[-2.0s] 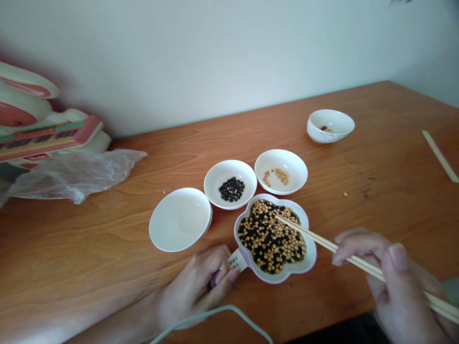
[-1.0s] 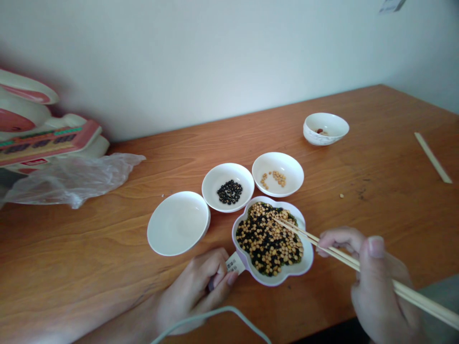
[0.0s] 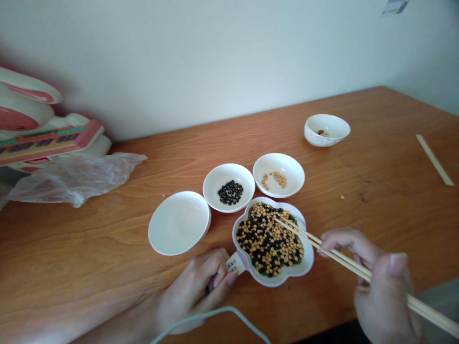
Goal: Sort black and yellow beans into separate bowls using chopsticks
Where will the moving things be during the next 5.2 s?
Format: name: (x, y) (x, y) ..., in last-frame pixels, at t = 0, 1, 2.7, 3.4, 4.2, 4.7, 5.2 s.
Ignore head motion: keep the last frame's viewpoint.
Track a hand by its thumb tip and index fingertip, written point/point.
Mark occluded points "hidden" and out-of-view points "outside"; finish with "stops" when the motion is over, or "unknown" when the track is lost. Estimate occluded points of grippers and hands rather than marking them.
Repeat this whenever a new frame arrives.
pair of wooden chopsticks: (360, 270) (360, 277) hidden (321, 263) (315, 262) (317, 261) (319, 261)
right hand: (402, 268)/(327, 253) (385, 267)/(329, 259) unknown

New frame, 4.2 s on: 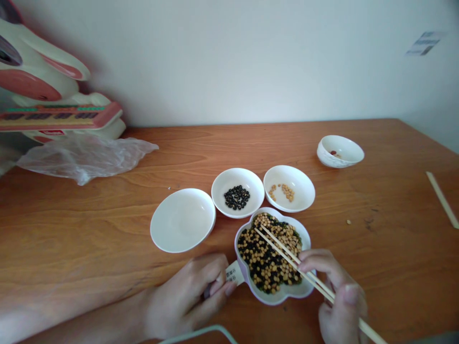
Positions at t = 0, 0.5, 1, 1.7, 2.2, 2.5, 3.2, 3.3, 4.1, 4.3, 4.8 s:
pair of wooden chopsticks: (321, 286) (323, 286) (325, 286) (327, 291) (339, 302) (340, 302) (363, 304) (380, 296) (341, 296) (339, 297) (346, 299)
right hand: (349, 293)/(302, 273) (346, 287)/(304, 272) (349, 281)/(305, 272) (361, 296)/(305, 276) (391, 321)/(313, 285) (374, 306)/(310, 282) (453, 337)/(341, 291) outside/(359, 284) (402, 320)/(313, 283) (380, 304)/(305, 274) (391, 307)/(310, 279)

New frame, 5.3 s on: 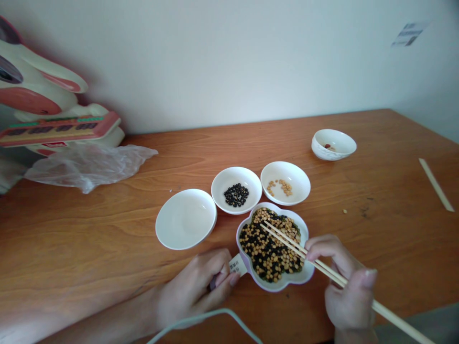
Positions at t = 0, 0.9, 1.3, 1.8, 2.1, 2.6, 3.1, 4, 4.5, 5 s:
right hand: (380, 284)/(308, 264) (388, 287)/(313, 268) (392, 295)/(312, 267) (356, 271)/(305, 259) (356, 268)/(307, 259) (360, 268)/(306, 260) (355, 267)/(304, 260) (355, 268)/(304, 261) (356, 268)/(304, 261) (390, 287)/(312, 267)

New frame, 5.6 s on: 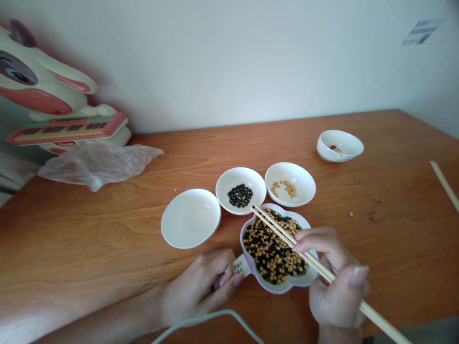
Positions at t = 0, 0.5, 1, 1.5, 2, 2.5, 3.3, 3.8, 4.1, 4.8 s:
pair of wooden chopsticks: (328, 274) (329, 280) (352, 283) (350, 284) (350, 282) (367, 284) (388, 286) (383, 297) (379, 296) (396, 320)
right hand: (359, 275)/(296, 254) (367, 283)/(299, 260) (406, 299)/(323, 265) (386, 284)/(314, 263) (375, 275)/(315, 263) outside/(348, 273) outside/(364, 265) (439, 303)/(336, 275) (417, 293)/(329, 270) outside/(344, 292)

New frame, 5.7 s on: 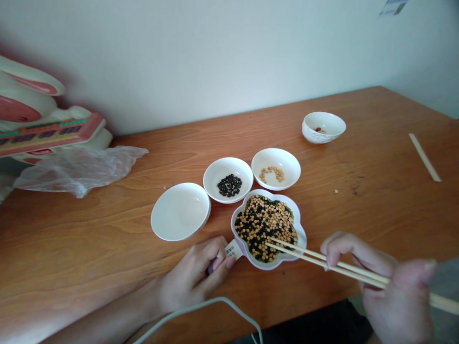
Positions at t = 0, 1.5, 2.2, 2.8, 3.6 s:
pair of wooden chopsticks: (362, 275) (360, 273) (368, 265) (358, 227) (352, 263)
right hand: (451, 286)/(336, 277) (424, 271)/(332, 270) outside/(353, 263) (432, 225)/(338, 213) (441, 272)/(334, 264)

